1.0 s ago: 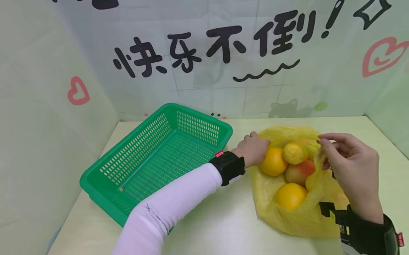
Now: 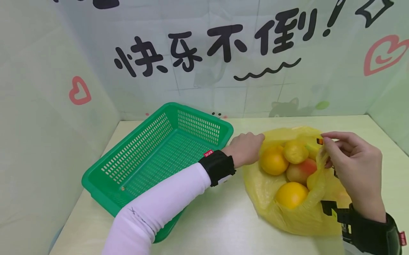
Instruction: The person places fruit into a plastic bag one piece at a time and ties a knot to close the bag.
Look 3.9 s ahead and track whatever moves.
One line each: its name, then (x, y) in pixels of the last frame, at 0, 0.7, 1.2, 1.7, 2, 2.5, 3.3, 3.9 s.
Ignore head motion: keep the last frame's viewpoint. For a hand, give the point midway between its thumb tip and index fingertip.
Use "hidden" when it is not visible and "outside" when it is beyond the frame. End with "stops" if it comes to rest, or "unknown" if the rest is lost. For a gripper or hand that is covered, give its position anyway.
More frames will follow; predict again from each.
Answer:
yellow plastic bag of fruit: (299, 183) (299, 182) (298, 179) (296, 178) (306, 178) (307, 179) (306, 170) (305, 169)
left hand: (254, 148) (251, 156) (248, 125) (246, 120) (245, 123) (242, 124) (240, 124) (227, 134)
right hand: (315, 138) (317, 138) (309, 140) (292, 152) (258, 189) (267, 207) (286, 192) (326, 170)

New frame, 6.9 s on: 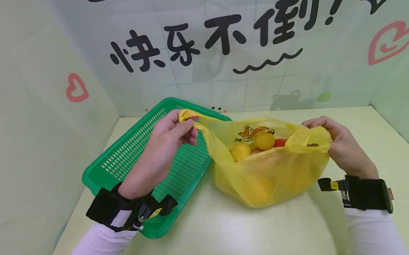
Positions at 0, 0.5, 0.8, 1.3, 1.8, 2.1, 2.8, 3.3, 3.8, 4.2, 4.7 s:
yellow plastic bag of fruit: (268, 163) (267, 164) (266, 166) (270, 165) (272, 167) (275, 166) (280, 164) (271, 167) stops
left hand: (194, 120) (190, 121) (195, 128) (238, 159) (261, 157) (275, 148) (278, 133) (259, 127) (265, 132) (260, 123) (272, 123)
right hand: (300, 139) (291, 138) (301, 134) (310, 125) (308, 123) (307, 121) (314, 118) (301, 127) (315, 125) (303, 121) (282, 130)

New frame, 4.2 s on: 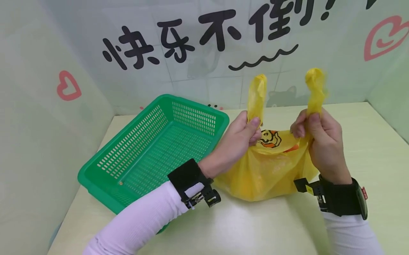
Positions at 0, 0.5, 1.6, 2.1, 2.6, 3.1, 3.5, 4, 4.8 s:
left hand: (255, 121) (267, 121) (270, 126) (269, 122) (273, 127) (276, 128) (278, 124) (272, 127) (269, 128)
right hand: (298, 119) (277, 128) (284, 119) (284, 119) (286, 116) (277, 120) (269, 126) stops

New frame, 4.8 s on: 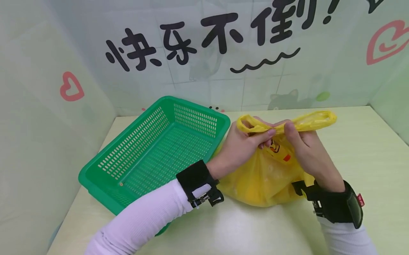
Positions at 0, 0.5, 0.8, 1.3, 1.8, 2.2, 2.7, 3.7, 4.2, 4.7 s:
left hand: (270, 131) (270, 129) (266, 128) (268, 127) (270, 137) (269, 140) (268, 144) (258, 128) stops
right hand: (271, 127) (275, 127) (277, 127) (274, 127) (274, 131) (272, 132) (268, 144) (262, 138) (261, 131) unknown

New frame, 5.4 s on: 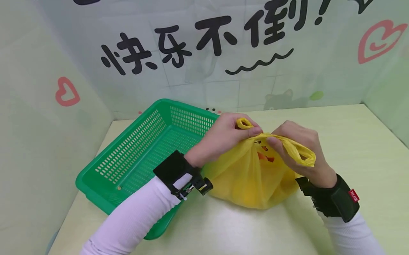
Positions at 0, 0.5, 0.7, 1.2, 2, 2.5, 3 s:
left hand: (256, 131) (251, 126) (246, 124) (237, 123) (222, 126) (215, 130) (212, 136)
right hand: (265, 143) (274, 133) (274, 139) (278, 148) (282, 156) (288, 164) (294, 169)

